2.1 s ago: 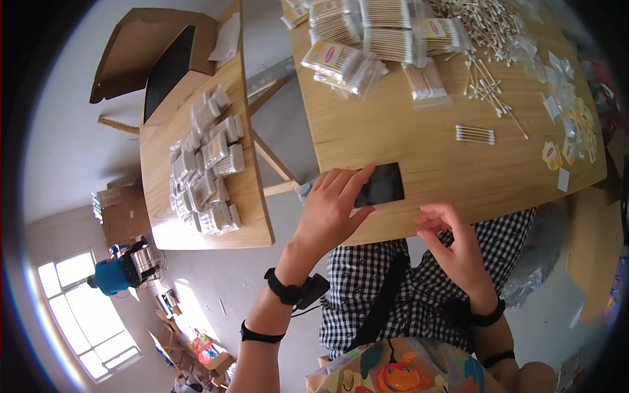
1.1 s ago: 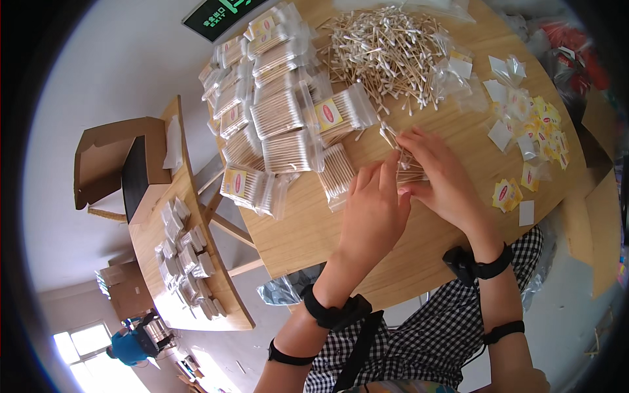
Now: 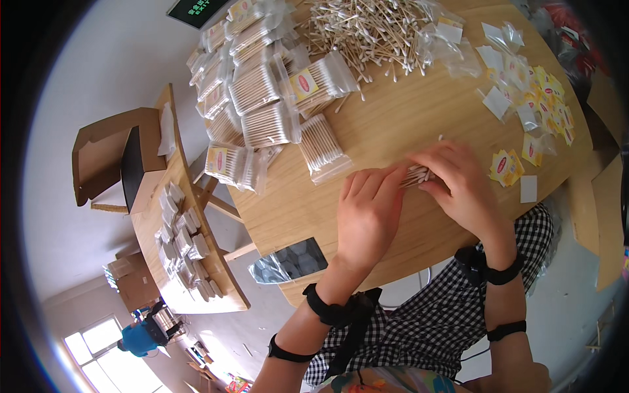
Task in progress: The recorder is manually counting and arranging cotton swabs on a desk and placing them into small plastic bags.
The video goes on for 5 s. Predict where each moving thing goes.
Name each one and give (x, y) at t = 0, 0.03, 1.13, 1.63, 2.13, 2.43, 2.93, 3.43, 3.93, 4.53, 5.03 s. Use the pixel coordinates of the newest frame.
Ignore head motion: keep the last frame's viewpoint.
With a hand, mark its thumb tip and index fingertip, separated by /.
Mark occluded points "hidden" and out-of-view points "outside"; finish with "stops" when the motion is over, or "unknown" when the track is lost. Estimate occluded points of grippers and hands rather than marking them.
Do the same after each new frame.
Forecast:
bunch of cotton swabs: (414, 176) (415, 176) (370, 232) (376, 222) (380, 234) (377, 232) (377, 230) (377, 231) (381, 230) stops
single cotton swab: hidden hidden (367, 211) (399, 204) (377, 204) hidden hidden hidden hidden hidden hidden
single cotton swab: hidden hidden hidden hidden hidden hidden hidden hidden (383, 214) (537, 221) hidden
left hand: (402, 193)/(405, 168) (400, 193)/(404, 169) (356, 245)/(359, 233) (407, 255)/(362, 210) (411, 272)/(368, 225) (412, 265)/(359, 218) (415, 258)/(361, 210) (415, 257)/(361, 211) (419, 256)/(366, 211) (408, 271)/(353, 219) (411, 277)/(363, 223)
right hand: (427, 182)/(418, 157) (429, 181)/(420, 156) (386, 199)/(379, 196) (427, 200)/(415, 188) (397, 198)/(392, 200) (414, 186)/(407, 182) (411, 187)/(403, 179) (395, 212)/(397, 212) (398, 215)/(402, 215) (548, 240)/(550, 235) (407, 233)/(406, 236)

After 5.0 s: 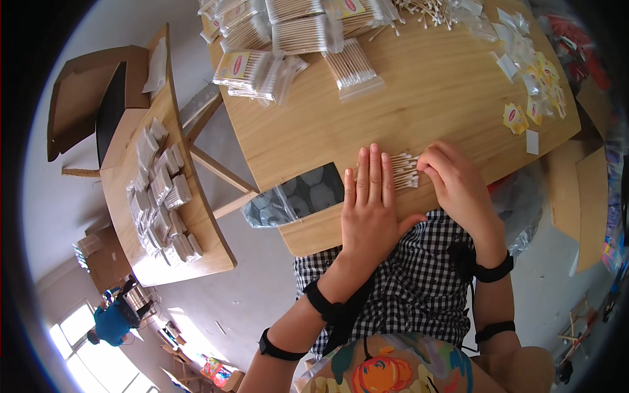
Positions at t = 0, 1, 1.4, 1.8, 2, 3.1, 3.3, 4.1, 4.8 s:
bunch of cotton swabs: (397, 171) (394, 163) (388, 174) (380, 170) (379, 170) (392, 169) stops
single cotton swab: (409, 160) (456, 169) (394, 196) hidden hidden hidden hidden hidden hidden
left hand: (425, 220)/(380, 156) (422, 224)/(379, 154) (409, 231)/(350, 152) (344, 196)/(319, 144) (331, 186)/(311, 137) (429, 212)/(378, 151) (427, 208)/(378, 150) (426, 199)/(379, 148) (426, 198)/(379, 147)
right hand: (429, 166)/(429, 168) (472, 175)/(471, 171) (419, 198)/(417, 192) (430, 149)/(415, 115) (451, 147)/(424, 110) (442, 145)/(429, 126) (434, 173)/(427, 180) (432, 172)/(425, 182) (433, 166)/(422, 172)

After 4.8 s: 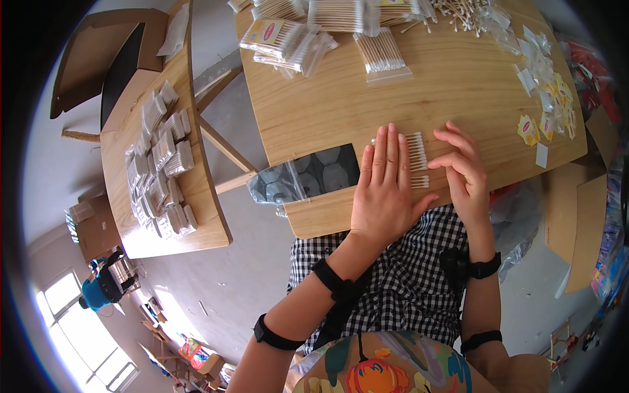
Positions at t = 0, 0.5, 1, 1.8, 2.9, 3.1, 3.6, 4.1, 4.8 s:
bunch of cotton swabs: (410, 160) hidden hidden (410, 163) (411, 170) (409, 171) (405, 172) stops
pair of cotton swabs: hidden hidden hidden hidden (411, 139) (408, 141) (440, 118) stops
single cotton swab: hidden hidden hidden hidden hidden hidden hidden (410, 155) (523, 199)
right hand: (447, 163)/(436, 168) (444, 159)/(435, 160) (440, 155)/(432, 155) (438, 153)/(430, 148) (430, 137)/(429, 132) (421, 132)/(426, 131) (463, 129)/(469, 127) (426, 153)/(430, 151) (531, 212)/(535, 207)

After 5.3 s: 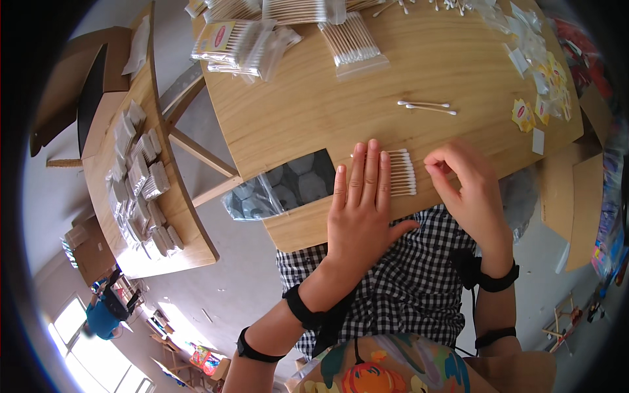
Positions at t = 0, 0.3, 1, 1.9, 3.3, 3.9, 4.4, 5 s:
bunch of cotton swabs: (393, 173) (393, 173) (392, 173) hidden hidden (391, 173) (379, 169) (379, 169)
pair of cotton swabs: (428, 106) (428, 106) (428, 106) (428, 106) (428, 106) (428, 106) (427, 106) (372, 139)
single cotton swab: hidden (399, 162) (499, 182) hidden hidden hidden hidden hidden
single cotton swab: hidden hidden hidden (401, 170) (401, 173) (509, 188) hidden hidden
right hand: (434, 165)/(438, 164) (418, 161)/(424, 161) (517, 192)/(521, 189) (423, 173)/(428, 170) (421, 171)/(427, 165) (522, 198)/(526, 195) (456, 118)/(454, 109) (445, 144)/(432, 110)

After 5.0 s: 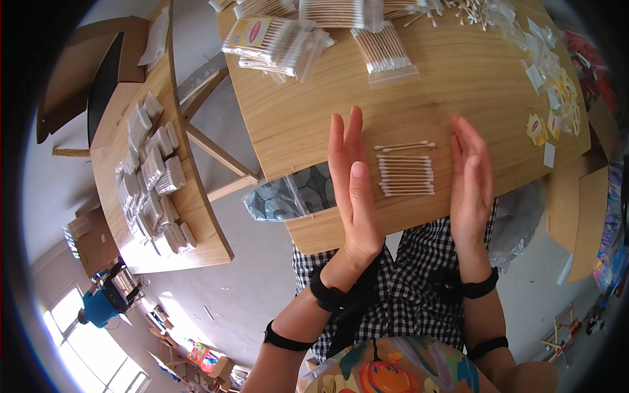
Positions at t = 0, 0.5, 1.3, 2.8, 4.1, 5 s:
left hand: (363, 165)/(338, 112) (371, 165)/(349, 110) (430, 217)/(379, 145) (435, 215)/(396, 147) stops
right hand: (469, 155)/(456, 122) (465, 154)/(439, 116) (478, 153)/(467, 129) (452, 173)/(437, 174) (446, 167)/(436, 166) (442, 171)/(443, 171)

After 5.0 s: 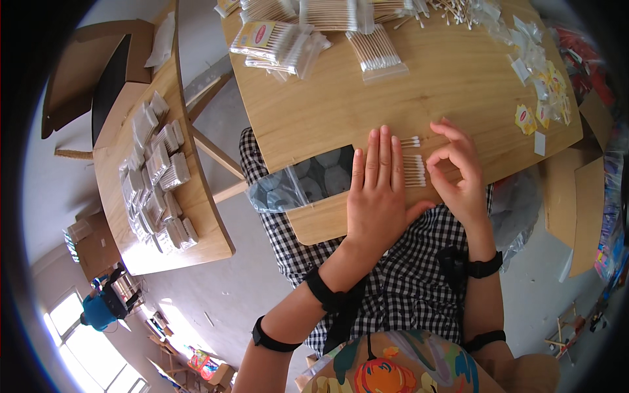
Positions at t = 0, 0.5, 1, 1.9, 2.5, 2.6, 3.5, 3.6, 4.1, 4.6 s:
bunch of cotton swabs: (405, 163) (407, 164) (410, 166) (400, 165) (396, 163) (396, 163) (389, 174) (388, 175) (382, 168) (345, 164)
single cotton swab: hidden (412, 166) (481, 177) hidden hidden hidden hidden hidden hidden hidden
single cotton swab: hidden hidden hidden (439, 46) (390, 145) (386, 144) hidden hidden hidden hidden
left hand: (432, 206)/(392, 139) (435, 205)/(395, 140) (425, 193)/(399, 138) (400, 181)/(386, 138) (326, 174)/(330, 117) (338, 170)/(337, 114) (334, 194)/(325, 140) (340, 199)/(327, 145) (371, 186)/(350, 133) (309, 208)/(286, 166)
right hand: (433, 163)/(435, 162) (431, 165)/(435, 163) (499, 190)/(505, 186) (457, 72)/(455, 60) (429, 141)/(420, 131) (440, 136)/(428, 119) (397, 134)/(407, 97) (389, 135)/(392, 98) (391, 140)/(379, 104) (355, 127)/(334, 95)

